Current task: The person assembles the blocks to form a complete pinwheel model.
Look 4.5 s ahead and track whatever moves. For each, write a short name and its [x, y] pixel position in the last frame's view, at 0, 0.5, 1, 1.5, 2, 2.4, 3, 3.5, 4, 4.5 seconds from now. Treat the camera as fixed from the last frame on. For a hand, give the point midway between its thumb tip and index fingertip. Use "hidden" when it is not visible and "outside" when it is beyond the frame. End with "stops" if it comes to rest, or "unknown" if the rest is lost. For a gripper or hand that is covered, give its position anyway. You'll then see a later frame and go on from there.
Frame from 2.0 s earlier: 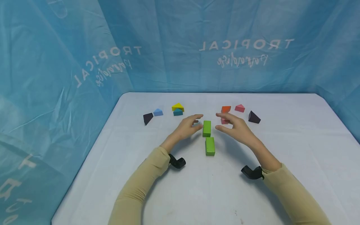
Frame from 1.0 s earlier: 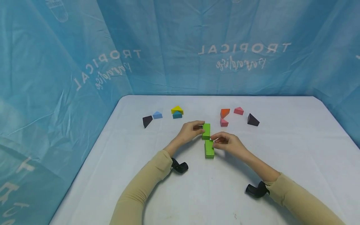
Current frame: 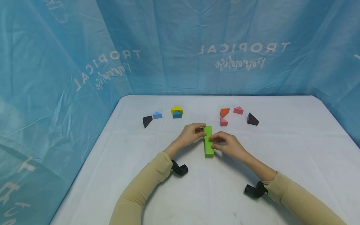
pink triangular block: [224, 122] [224, 122] [224, 122] [224, 122] [224, 122] [223, 122] [223, 122] [219, 117] [210, 118] [206, 120]
left hand: [202, 129] [202, 129] [202, 130] [203, 132] [205, 135] stops
right hand: [206, 143] [206, 142] [222, 119] [226, 114] [222, 118] [220, 121] [220, 121] [216, 117] [207, 118] [202, 119]

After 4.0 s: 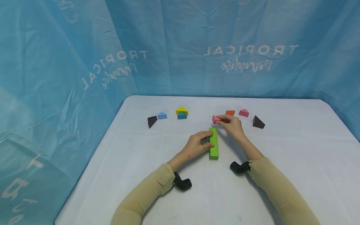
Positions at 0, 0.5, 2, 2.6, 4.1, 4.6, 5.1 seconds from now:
pink triangular block: [215, 119] [211, 122] [211, 125] stops
right hand: [212, 119] [207, 121] [206, 124] [208, 124] [252, 119] stops

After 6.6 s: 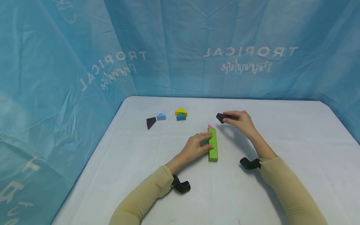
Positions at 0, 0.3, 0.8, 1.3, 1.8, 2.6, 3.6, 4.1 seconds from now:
dark brown triangular block: [222, 118] [217, 121] [216, 126] stops
right hand: [219, 116] [214, 119] [212, 124] [214, 122] [212, 124] [212, 124] [242, 110] [240, 112]

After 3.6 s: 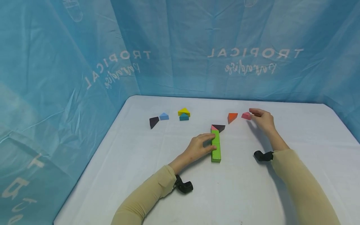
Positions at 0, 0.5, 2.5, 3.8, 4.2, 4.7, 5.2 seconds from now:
pink triangular block: [246, 116] [246, 116] [246, 116] [218, 112] [212, 116] [213, 120] [214, 121]
right hand: [245, 111] [243, 113] [244, 112] [216, 109] [211, 113] [211, 117] [213, 118]

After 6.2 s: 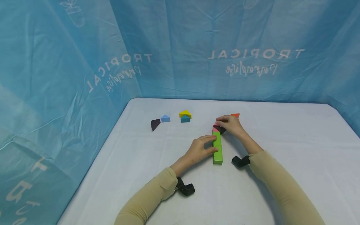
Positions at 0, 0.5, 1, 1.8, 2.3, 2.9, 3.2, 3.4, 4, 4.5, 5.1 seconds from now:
right hand: [212, 121] [212, 121] [232, 110] [231, 114] [229, 114] [230, 115] [231, 116] [231, 116] [232, 116] [233, 115] [231, 112]

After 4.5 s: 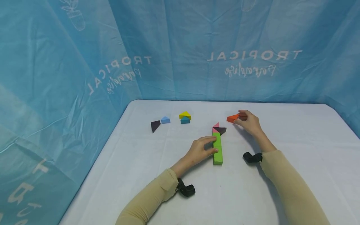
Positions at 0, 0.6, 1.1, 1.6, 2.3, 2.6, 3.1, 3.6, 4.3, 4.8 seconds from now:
orange triangular block: [233, 118] [232, 116] [219, 116] [215, 119] [216, 120] stops
right hand: [232, 116] [230, 113] [216, 113] [213, 117] [213, 115] [212, 116] [211, 117] [211, 117] [214, 133] [213, 144]

